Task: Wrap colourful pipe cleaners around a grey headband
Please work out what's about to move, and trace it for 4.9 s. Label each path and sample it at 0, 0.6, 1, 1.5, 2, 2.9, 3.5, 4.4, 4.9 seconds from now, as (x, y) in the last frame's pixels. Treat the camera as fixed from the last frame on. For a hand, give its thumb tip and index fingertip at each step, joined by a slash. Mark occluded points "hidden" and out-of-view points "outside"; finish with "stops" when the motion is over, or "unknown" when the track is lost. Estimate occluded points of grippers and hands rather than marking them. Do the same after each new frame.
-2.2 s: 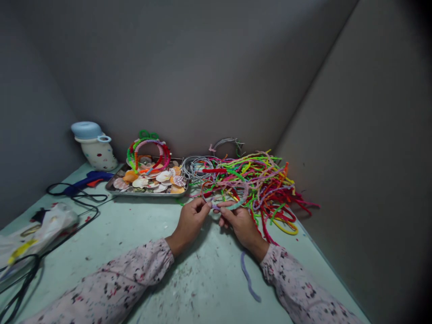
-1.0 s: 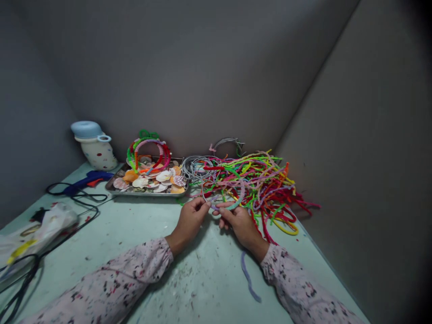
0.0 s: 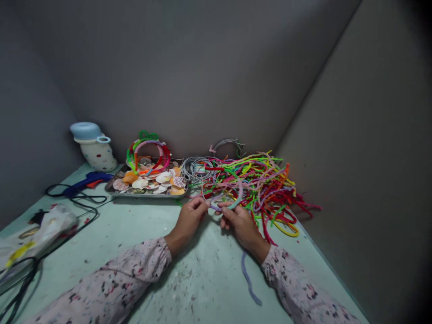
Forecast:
headband wrapped in colourful pipe cleaners: (240, 190) (238, 190) (238, 190) (238, 190) (238, 191) (238, 191) (237, 192) (244, 210) (253, 217)
left hand: (210, 202)/(206, 213) (209, 200)/(205, 211) (209, 200)/(207, 209) (209, 200)/(206, 209) (210, 200)/(206, 209) (210, 201)/(206, 209) (208, 200)/(205, 206) (212, 220)/(214, 217) (218, 225)/(214, 229)
right hand: (224, 207)/(219, 206) (226, 204)/(222, 207) (226, 204)/(222, 207) (226, 204)/(222, 209) (226, 205)/(223, 209) (225, 206)/(223, 209) (221, 207)/(218, 217) (227, 210)/(223, 208) (232, 207)/(228, 202)

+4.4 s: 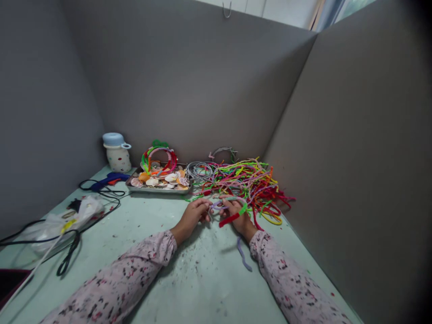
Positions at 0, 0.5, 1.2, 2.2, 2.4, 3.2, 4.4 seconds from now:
headband wrapped in colourful pipe cleaners: (236, 199) (243, 204) (247, 211) (243, 211) (241, 209) (240, 210) (236, 207)
left hand: (211, 206)/(213, 205) (216, 210)/(213, 214) stops
right hand: (223, 199)/(220, 199) (227, 197)/(224, 195) (218, 207)/(215, 207) (216, 208)/(216, 212) stops

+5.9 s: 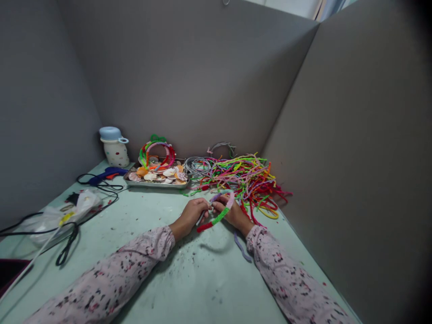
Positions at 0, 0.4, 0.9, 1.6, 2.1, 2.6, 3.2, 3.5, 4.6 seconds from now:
headband wrapped in colourful pipe cleaners: (232, 198) (234, 201) (239, 196) (234, 199) (232, 202) (231, 195) (226, 188) (228, 185) (231, 184)
right hand: (213, 203)/(212, 206) (215, 201)/(214, 196) (220, 197)/(218, 199) (217, 202)/(216, 205) (214, 203)/(212, 204) (215, 201)/(213, 204) (214, 200)/(212, 199) stops

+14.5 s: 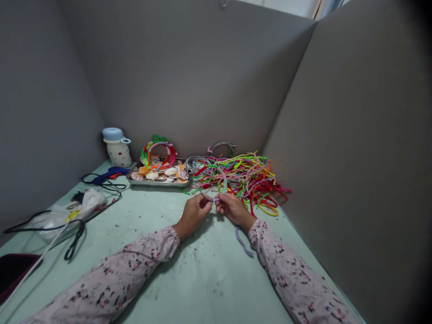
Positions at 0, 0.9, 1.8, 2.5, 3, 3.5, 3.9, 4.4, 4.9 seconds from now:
headband wrapped in colourful pipe cleaners: (225, 177) (235, 175) (234, 179) stops

